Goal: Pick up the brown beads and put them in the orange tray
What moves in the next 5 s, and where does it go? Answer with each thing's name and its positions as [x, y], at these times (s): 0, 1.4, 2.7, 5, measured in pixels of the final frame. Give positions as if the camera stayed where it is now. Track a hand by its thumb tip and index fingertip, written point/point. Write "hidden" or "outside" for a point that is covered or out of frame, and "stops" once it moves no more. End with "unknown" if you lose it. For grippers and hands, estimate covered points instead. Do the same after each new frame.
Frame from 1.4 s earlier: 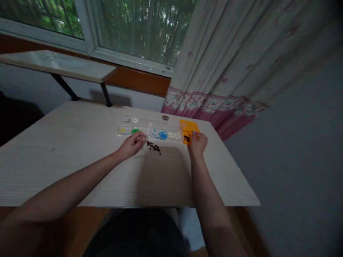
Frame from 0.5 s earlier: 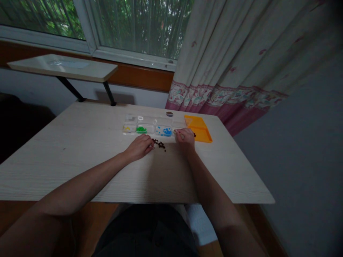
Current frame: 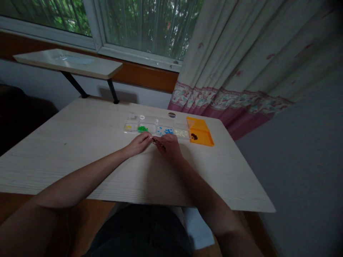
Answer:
small brown bead: [153, 139] [193, 134] hidden hidden
left hand: [153, 137]/[151, 142] [154, 138]/[155, 139] [156, 148]/[155, 146] [153, 144]/[157, 141]
right hand: [157, 143]/[153, 138] [196, 133]/[195, 133] [182, 133]/[179, 131] unknown

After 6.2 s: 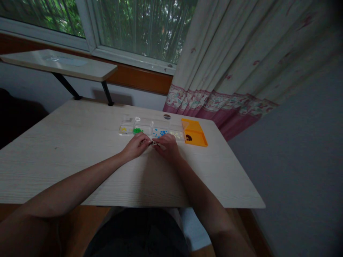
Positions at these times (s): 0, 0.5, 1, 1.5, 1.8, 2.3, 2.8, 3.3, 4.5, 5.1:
small brown bead: [151, 141] [151, 143] [189, 136] hidden hidden hidden hidden hidden hidden hidden
right hand: [153, 145]/[153, 141] [152, 144]/[151, 144] [189, 133]/[188, 135] [186, 132]/[184, 132] [166, 137]/[164, 137] [165, 137]/[163, 137] [162, 139]/[161, 140] [161, 139]/[160, 140] [151, 143]/[150, 141] [176, 132]/[173, 133]

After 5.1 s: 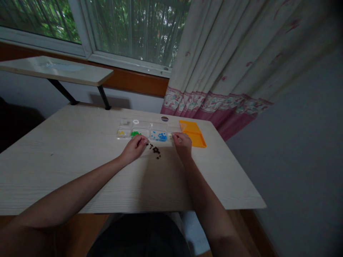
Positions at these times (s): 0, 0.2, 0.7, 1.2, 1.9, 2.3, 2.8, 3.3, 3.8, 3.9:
small brown bead: hidden hidden hidden hidden [149, 146] [148, 143] [150, 144] [189, 136] hidden hidden
left hand: [146, 140]/[147, 142] [146, 142]/[147, 142] [151, 148]/[154, 142] [151, 150]/[151, 148] [149, 146]/[148, 147] [147, 142]/[146, 144] [145, 140]/[146, 141] [145, 141]/[147, 140] [151, 150]/[154, 146] [154, 156]/[158, 150]
right hand: [173, 134]/[171, 135] [168, 138]/[166, 138] [159, 143]/[158, 143] [160, 142]/[159, 142] [155, 145]/[155, 145] [150, 146]/[148, 145] [152, 144]/[150, 144] [193, 135]/[192, 136] [193, 134]/[191, 134] [191, 133]/[189, 133]

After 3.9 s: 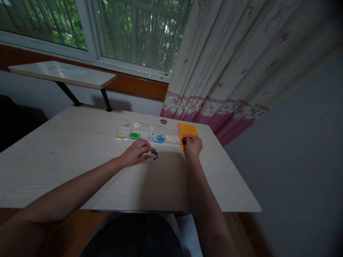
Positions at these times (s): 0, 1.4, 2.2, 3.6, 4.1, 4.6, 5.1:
small brown bead: hidden hidden hidden hidden [149, 146] [150, 146] [188, 141]
left hand: [151, 156]/[155, 151] [138, 150]/[141, 149] [144, 148]/[148, 148] [150, 151]/[148, 150] [148, 146]/[148, 147] [148, 146]/[149, 147] [143, 144]/[146, 143]
right hand: [189, 136]/[187, 136] [157, 150]/[155, 150] [150, 150]/[149, 150] [155, 145]/[154, 145] [152, 146]/[150, 145] [151, 146]/[151, 147] [192, 141]/[192, 142]

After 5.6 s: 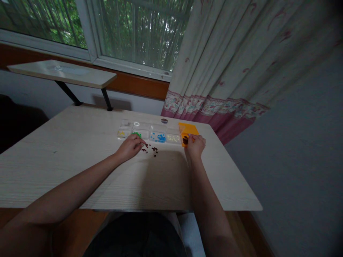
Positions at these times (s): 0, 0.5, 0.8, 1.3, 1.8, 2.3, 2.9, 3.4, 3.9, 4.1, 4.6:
small brown bead: hidden hidden [147, 146] [147, 144] [148, 145] [181, 135] [188, 140] hidden hidden hidden hidden
right hand: [191, 136]/[190, 136] [162, 139]/[161, 141] [158, 142]/[156, 143] [152, 146]/[150, 144] [151, 146]/[151, 147] [184, 136]/[182, 135] [192, 139]/[190, 139] [171, 137]/[169, 136] [156, 143]/[155, 143] [153, 146]/[152, 146] [150, 146]/[149, 145]

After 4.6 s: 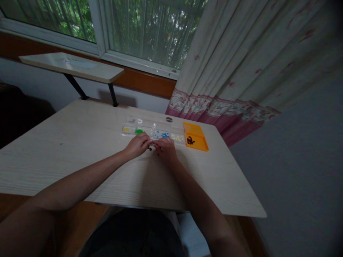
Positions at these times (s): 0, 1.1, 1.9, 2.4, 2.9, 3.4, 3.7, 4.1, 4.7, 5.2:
small brown bead: [152, 142] [189, 138] hidden hidden hidden hidden hidden hidden hidden hidden
small brown bead: hidden hidden hidden [149, 146] [152, 141] [152, 141] [152, 141] [167, 138] [193, 139] hidden
right hand: [154, 145]/[153, 143] [193, 137]/[192, 137] [185, 135]/[184, 134] [165, 140]/[164, 139] [153, 145]/[152, 143] [153, 144]/[152, 142] [154, 144]/[152, 143] [168, 138]/[167, 137] [197, 140]/[194, 140] [190, 137]/[188, 136]

